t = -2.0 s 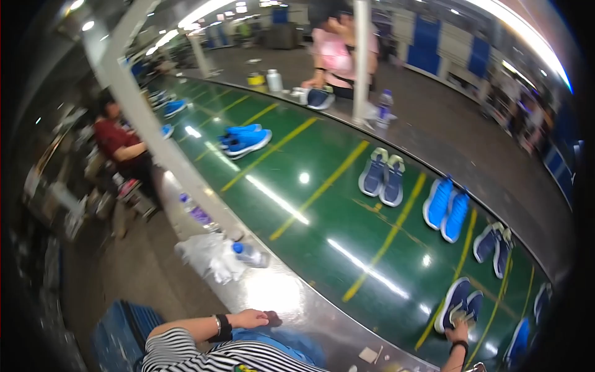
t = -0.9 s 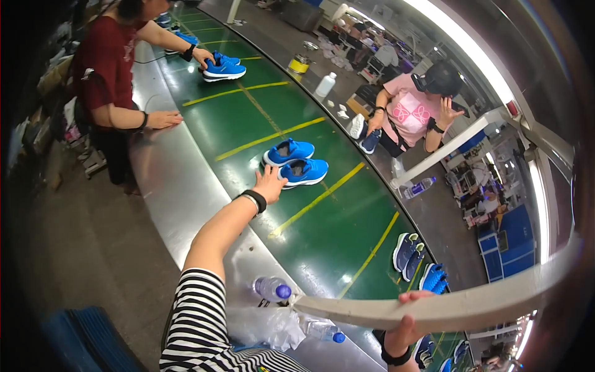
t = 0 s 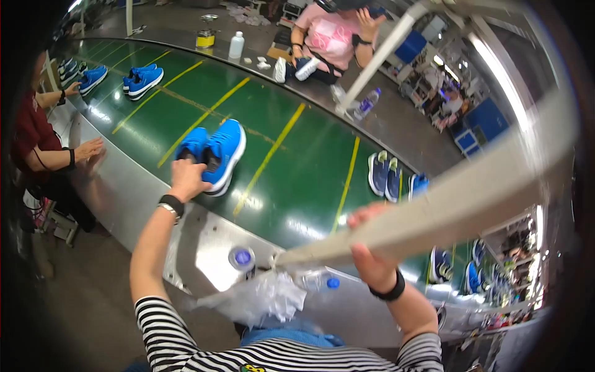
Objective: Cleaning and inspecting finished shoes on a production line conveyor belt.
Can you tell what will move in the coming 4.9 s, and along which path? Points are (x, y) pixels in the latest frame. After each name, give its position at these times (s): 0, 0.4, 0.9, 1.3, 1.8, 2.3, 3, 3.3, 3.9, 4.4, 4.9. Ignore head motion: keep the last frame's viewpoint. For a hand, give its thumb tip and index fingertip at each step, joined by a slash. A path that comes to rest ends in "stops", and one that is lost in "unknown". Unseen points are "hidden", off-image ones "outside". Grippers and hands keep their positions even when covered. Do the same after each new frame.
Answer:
bright blue left sneaker: (192, 153) (197, 349) (357, 301) (340, 302) (334, 312) (334, 312) (333, 309) (348, 305) stops
bright blue right sneaker: (223, 156) (228, 341) (375, 307) (357, 304) (367, 313) (362, 314) (365, 317) (370, 320) (367, 336) (359, 346) (360, 348)
small crumpled white cloth: hidden hidden (405, 320) (405, 320) (405, 320) (405, 320) (405, 320) (405, 320) (399, 319) (379, 322) (369, 325)
left hand: (206, 187)/(201, 170) (214, 371)/(187, 348) (351, 343)/(358, 331) (331, 319)/(325, 302) (328, 326)/(326, 316) (332, 328)/(326, 315) (326, 322)/(322, 310) (340, 325)/(331, 298) (373, 328)/(356, 325) (369, 339)/(349, 336) (370, 337)/(349, 336)
right hand: (339, 251)/(366, 213) (398, 294)/(401, 281) (366, 332)/(369, 312) (349, 324)/(363, 308) (370, 324)/(362, 320) (363, 328)/(360, 318) (368, 327)/(362, 320) (369, 329)/(366, 320) (399, 319)/(401, 315) (379, 324)/(378, 321) (369, 327)/(369, 325)

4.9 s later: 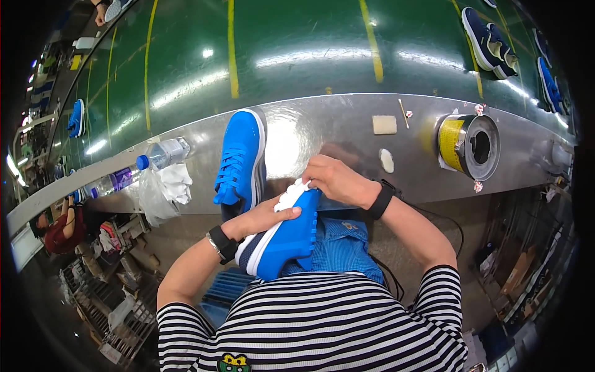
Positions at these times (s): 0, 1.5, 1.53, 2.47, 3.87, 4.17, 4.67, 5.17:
small crumpled white cloth: (306, 182) (305, 180) (303, 182) (321, 169) (318, 172) (317, 172) (312, 175) (311, 175)

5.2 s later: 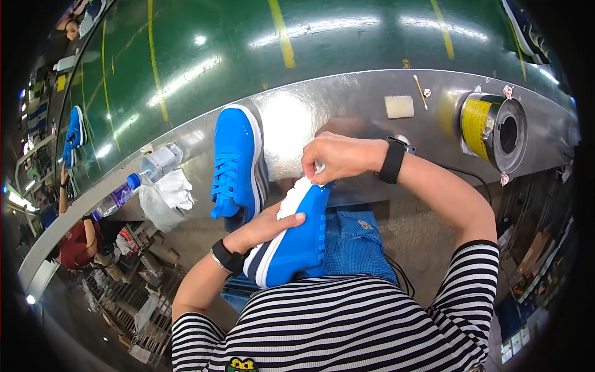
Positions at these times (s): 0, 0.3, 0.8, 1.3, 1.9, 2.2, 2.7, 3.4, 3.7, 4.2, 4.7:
bright blue left sneaker: (238, 164) (238, 164) (238, 164) (238, 164) (238, 164) (238, 164) (238, 164) (235, 175) (230, 175) (232, 174) (251, 164)
bright blue right sneaker: (289, 232) (289, 232) (290, 232) (289, 233) (314, 199) (320, 194) (337, 164) (305, 159) (300, 155) (293, 154) (291, 153)
small crumpled white cloth: (318, 170) (317, 173) (315, 174) (311, 185) (430, 134) (434, 141) stops
right hand: (318, 179)/(318, 176) (316, 182)/(315, 179) (319, 179)/(318, 175) (315, 182)/(314, 179) (430, 148)/(427, 134) (355, 250)/(349, 188) (345, 189)/(360, 141) (336, 187)/(345, 142) (331, 183)/(342, 139) (328, 183)/(339, 140) (326, 164)/(339, 119)

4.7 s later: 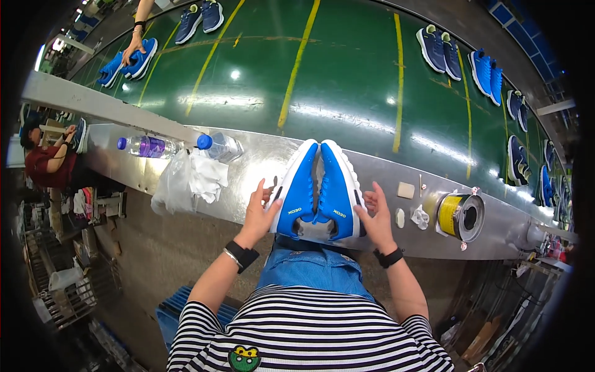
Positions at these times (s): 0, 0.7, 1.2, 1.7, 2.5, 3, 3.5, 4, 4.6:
bright blue left sneaker: (295, 191) (289, 191) (284, 175) (293, 157) (284, 162) (289, 172) (280, 197) stops
bright blue right sneaker: (338, 192) (343, 194) (351, 180) (351, 167) (343, 172) stops
small crumpled white cloth: (419, 218) (419, 218) (419, 218) (419, 218) (419, 218) (425, 216) (320, 248) (304, 228) (301, 218)
left hand: (280, 203)/(263, 180) (267, 184)/(275, 188) (264, 166)/(276, 173) (269, 150)/(289, 152) (260, 158)/(286, 159) (272, 198)/(261, 184) (277, 226)/(301, 207) (273, 229)/(295, 221) (273, 230)/(293, 222)
right hand: (353, 210)/(370, 184) (364, 190)/(354, 185) (375, 178)/(362, 179) (378, 165)/(359, 159) (355, 191)/(349, 187) (422, 219)/(425, 213) (318, 250)/(323, 246) (302, 230)/(304, 225) (300, 223)/(300, 218)

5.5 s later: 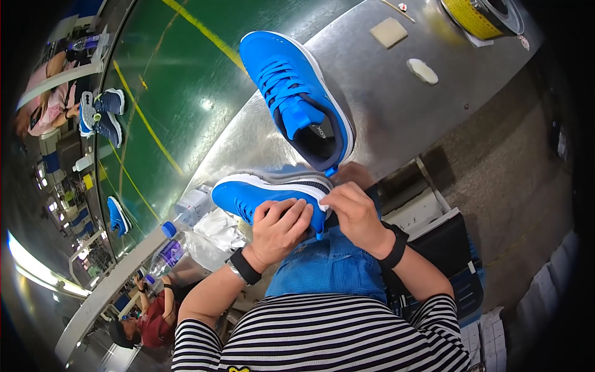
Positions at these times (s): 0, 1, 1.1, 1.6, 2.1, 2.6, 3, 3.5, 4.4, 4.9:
bright blue left sneaker: (269, 199) (268, 198) (267, 198) (266, 199) (268, 200) (269, 201) (269, 201) (287, 199) stops
small crumpled white cloth: (324, 206) (328, 194) (315, 188) (329, 197) (322, 191) (339, 187) (335, 208) (319, 196) (308, 185) (316, 199)
left hand: (302, 228)/(311, 206) (308, 227)/(314, 206) (309, 227)/(315, 206) (308, 229)/(314, 207) (308, 224)/(313, 208) (304, 228)/(312, 207) (305, 224)/(310, 203) (309, 215)/(289, 187) (303, 210)/(289, 186) (302, 210)/(288, 187)
right hand: (332, 200)/(324, 198) (321, 193)/(324, 191) (315, 189)/(315, 185) (326, 198)/(326, 194) (319, 195)/(319, 190) (338, 188)/(334, 181) (344, 209)/(338, 206) (326, 199)/(325, 192) (319, 191)/(315, 187) (325, 200)/(321, 197)

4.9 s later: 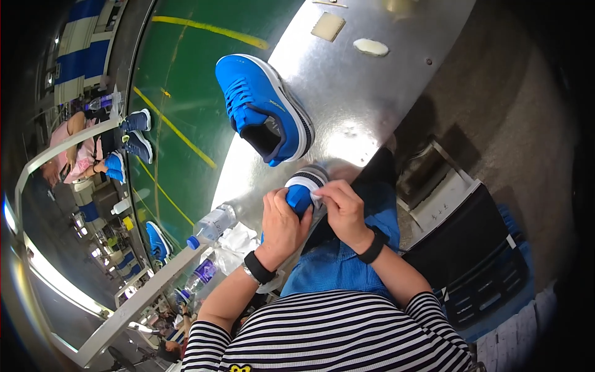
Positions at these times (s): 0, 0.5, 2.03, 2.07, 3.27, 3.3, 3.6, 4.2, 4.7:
bright blue left sneaker: (293, 203) (261, 198) (264, 193) (264, 193) (264, 193) (264, 193) (264, 193) (264, 193) (270, 191)
small crumpled white cloth: (316, 195) (356, 173) (357, 81) stops
fresh white cloth piece: hidden hidden (249, 259) (246, 249) (231, 231) (231, 231) (245, 233) (327, 190) (296, 175)
clear bottle with blue cap: (213, 226) (213, 226) (213, 226) (213, 226) (177, 244) (177, 243) (197, 231) (204, 223) (204, 223)
left hand: (307, 210)/(287, 189) (286, 223)/(270, 203) (227, 238)/(214, 230) (226, 232)/(208, 227) (199, 244)/(198, 233) (200, 244)/(198, 233) (211, 230)/(183, 224) (243, 235)/(219, 220) (275, 192)/(261, 171)
right hand: (326, 196)/(319, 193) (360, 172)/(353, 162) (248, 255)/(244, 250) (246, 251)/(243, 246) (226, 229)/(222, 221) (226, 229)/(222, 222) (248, 230)/(240, 222) (325, 188)/(320, 180) (296, 177)/(290, 170)

